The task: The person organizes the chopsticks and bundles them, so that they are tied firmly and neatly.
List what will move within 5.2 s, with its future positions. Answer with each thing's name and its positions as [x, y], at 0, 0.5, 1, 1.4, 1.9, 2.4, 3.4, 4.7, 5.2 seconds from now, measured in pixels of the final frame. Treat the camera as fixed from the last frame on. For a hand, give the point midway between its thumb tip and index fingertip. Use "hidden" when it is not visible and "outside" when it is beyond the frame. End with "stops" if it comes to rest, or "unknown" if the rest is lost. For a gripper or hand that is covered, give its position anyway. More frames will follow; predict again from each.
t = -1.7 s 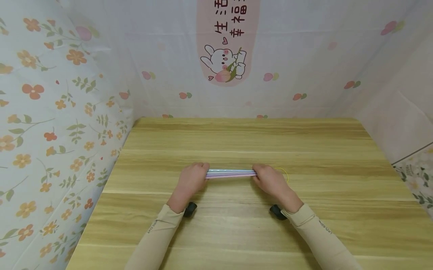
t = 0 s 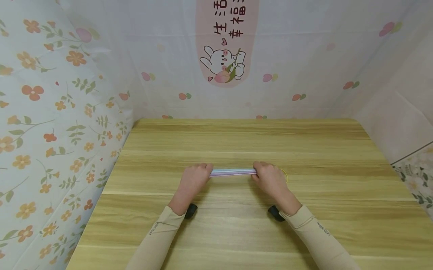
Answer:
bundle of pastel chopsticks: [232, 173] [232, 171] [234, 169] [234, 168] [235, 165] [232, 162] stops
left hand: [211, 175] [210, 170] [213, 169] [212, 167] [207, 165] [205, 162] stops
right hand: [260, 174] [258, 172] [258, 167] [259, 167] [261, 164] [258, 159] [257, 149] [259, 149] [266, 144]

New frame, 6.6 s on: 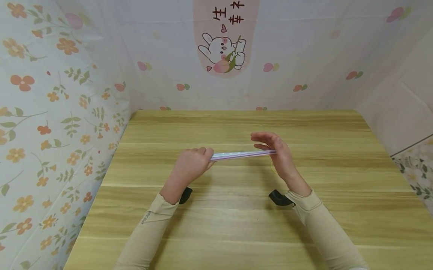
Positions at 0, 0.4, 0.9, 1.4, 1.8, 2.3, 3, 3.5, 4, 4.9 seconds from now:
right hand: [266, 136] [265, 137] [264, 138] [262, 140] [262, 140] [262, 140] [279, 140] [284, 153] [283, 168] [284, 175]

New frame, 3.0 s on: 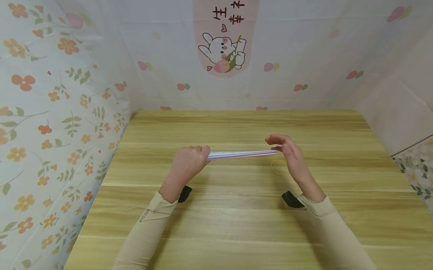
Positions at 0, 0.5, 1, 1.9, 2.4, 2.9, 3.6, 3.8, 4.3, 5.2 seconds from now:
yellow rubber band: [279, 167] [279, 167] [279, 167] [278, 167] [277, 166] [279, 156] [277, 156] [275, 154] [262, 156] [255, 157]
right hand: [279, 139] [284, 153] [283, 167] [284, 175] [282, 168] [281, 154] [285, 145] [285, 143] [268, 148] [262, 159]

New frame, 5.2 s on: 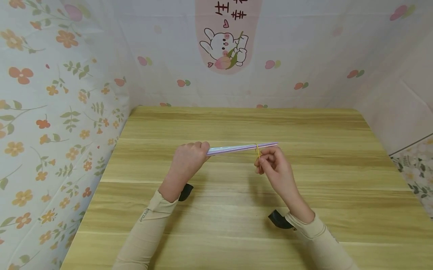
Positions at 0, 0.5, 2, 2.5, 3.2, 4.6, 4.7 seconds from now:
yellow rubber band: [258, 154] [259, 157] [269, 152] [266, 153] [260, 156] stops
right hand: [263, 157] [264, 163] [276, 143] [266, 148] [268, 149] [259, 169] [260, 167]

